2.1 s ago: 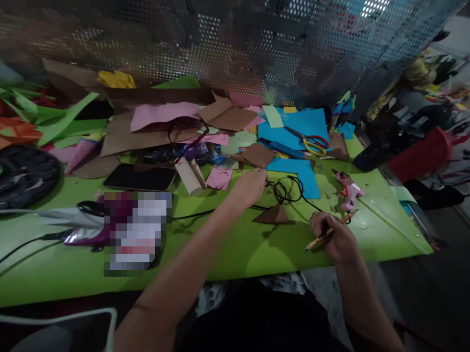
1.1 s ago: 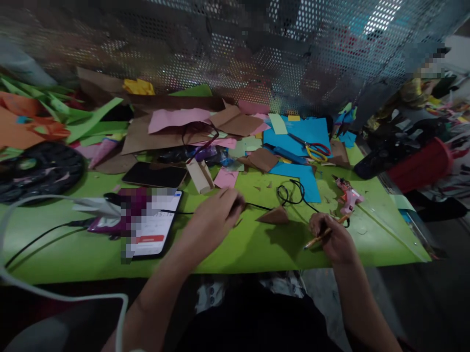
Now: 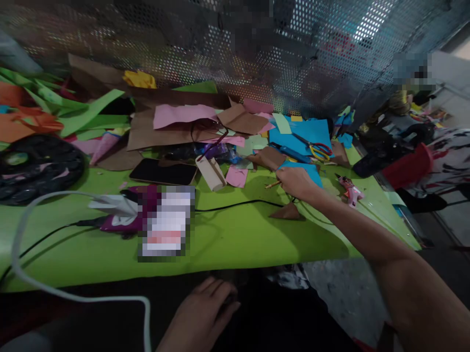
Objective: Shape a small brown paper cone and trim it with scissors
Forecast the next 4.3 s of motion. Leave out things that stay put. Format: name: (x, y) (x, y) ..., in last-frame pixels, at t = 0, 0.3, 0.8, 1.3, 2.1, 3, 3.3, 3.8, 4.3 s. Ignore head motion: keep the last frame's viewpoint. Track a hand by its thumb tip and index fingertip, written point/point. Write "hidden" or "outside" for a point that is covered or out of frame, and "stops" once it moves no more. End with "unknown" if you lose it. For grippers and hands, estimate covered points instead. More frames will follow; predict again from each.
yellow pencil: (275, 184) (276, 180) (265, 184) (242, 171) (246, 175) stops
left hand: (232, 300)/(236, 302) (244, 293)/(253, 286) (247, 297)/(256, 285) (215, 309)/(221, 311) (237, 277)/(243, 267) (278, 220)/(277, 206) (277, 218)/(278, 205) (277, 212)/(281, 201) (272, 216)/(277, 203)
right hand: (286, 180)/(281, 180) (275, 181)/(272, 181) (269, 186)/(266, 184) (241, 176)/(241, 175) (267, 168)/(264, 164) (293, 215)/(295, 215) (292, 214)/(294, 214) (290, 211)/(290, 209) (290, 207)/(288, 206)

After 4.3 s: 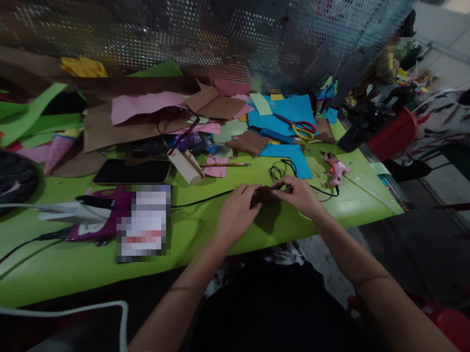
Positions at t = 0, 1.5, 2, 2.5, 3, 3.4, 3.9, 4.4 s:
small brown paper cone: (264, 196) (259, 188) (257, 187) (260, 187) (259, 187) (255, 190) (249, 185) (253, 188)
left hand: (257, 203)/(261, 189) (256, 195)/(264, 188) (256, 194)/(264, 187) (257, 194)/(266, 189) (255, 193)/(264, 188) (259, 195)/(263, 181) (263, 191)/(261, 179) (243, 185)/(261, 184)
right hand: (273, 191)/(272, 190) (266, 184)/(268, 184) (261, 187)/(264, 185) (259, 189)/(264, 188) (265, 183)/(267, 183) (260, 188)/(262, 185) (263, 182)/(261, 177) (262, 180)/(268, 189)

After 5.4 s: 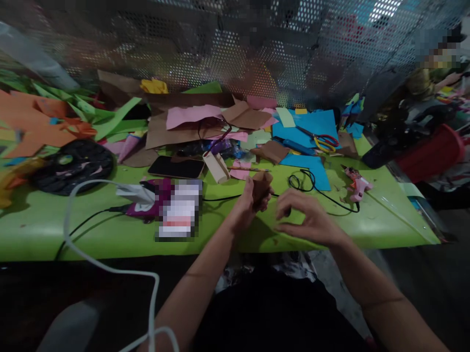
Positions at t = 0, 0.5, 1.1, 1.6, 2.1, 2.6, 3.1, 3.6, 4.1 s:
small brown paper cone: (261, 185) (272, 188) (274, 193) (273, 189) (275, 184) (279, 180) stops
left hand: (248, 172)/(272, 193) (269, 184)/(275, 183) (271, 187)/(271, 198) (273, 188)/(272, 196) (266, 182)/(269, 196) (268, 185)/(267, 198) (268, 185)/(265, 199) (267, 186)/(266, 200) (275, 183)/(280, 188)
right hand: (275, 225)/(278, 222) (272, 200)/(269, 193) (269, 206)/(268, 209) (265, 202)/(265, 204) (268, 195)/(265, 197) (272, 187)/(268, 190) (271, 194)/(266, 192) (271, 193)/(266, 190) (272, 194)/(272, 194)

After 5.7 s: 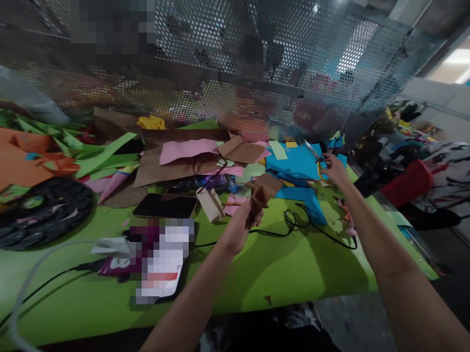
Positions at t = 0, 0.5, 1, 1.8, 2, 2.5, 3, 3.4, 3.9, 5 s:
scissors with yellow and red handles: (321, 160) (299, 187) (289, 202) (287, 203) (288, 203) (290, 204) (293, 205) (298, 207) (305, 177) (311, 181)
left hand: (254, 195)/(263, 201) (254, 194)/(260, 199) (254, 195)/(257, 208) (253, 196)/(257, 211) (253, 195)/(257, 211) (252, 193)/(261, 204) (254, 194)/(261, 211) (257, 195)/(265, 211) (255, 194)/(264, 209) (258, 198)/(260, 204)
right hand: (321, 170)/(320, 156) (294, 197)/(287, 184) (282, 213)/(279, 201) (280, 216)/(277, 204) (281, 216)/(277, 204) (285, 218)/(279, 204) (288, 220)/(283, 206) (293, 221)/(289, 210) (298, 186)/(298, 183) (263, 202)/(263, 199)

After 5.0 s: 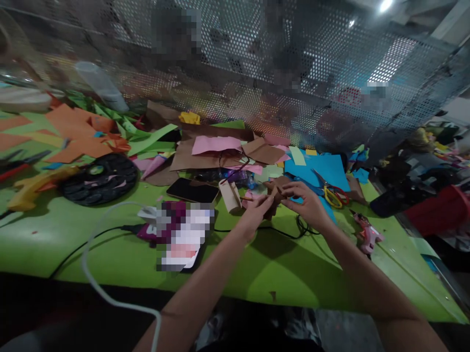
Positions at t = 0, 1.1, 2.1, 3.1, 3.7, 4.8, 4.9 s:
small brown paper cone: (275, 198) (285, 195) (289, 199) (287, 197) (288, 198) stops
left hand: (278, 195)/(277, 202) (284, 202)/(279, 207) stops
right hand: (281, 200)/(281, 197) (282, 201)/(280, 202) (281, 206)/(281, 205) (280, 203)/(280, 201) (282, 204)/(283, 202) (279, 207)/(280, 207) (279, 207)/(281, 208)

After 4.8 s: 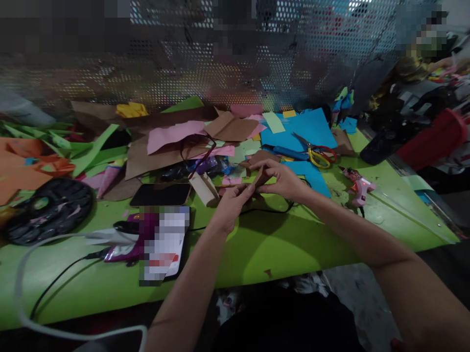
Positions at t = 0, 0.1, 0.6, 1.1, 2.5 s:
small brown paper cone: (259, 179) (259, 179) (255, 176) (256, 176) (245, 171)
left hand: (258, 183)/(260, 189) (258, 184)/(259, 189) (257, 183)/(255, 192) (257, 184)/(255, 194) (231, 178)/(235, 177)
right hand: (254, 188)/(255, 188) (254, 189)/(256, 188) (256, 178)/(264, 182) (256, 179)/(258, 182) (248, 168)/(254, 172)

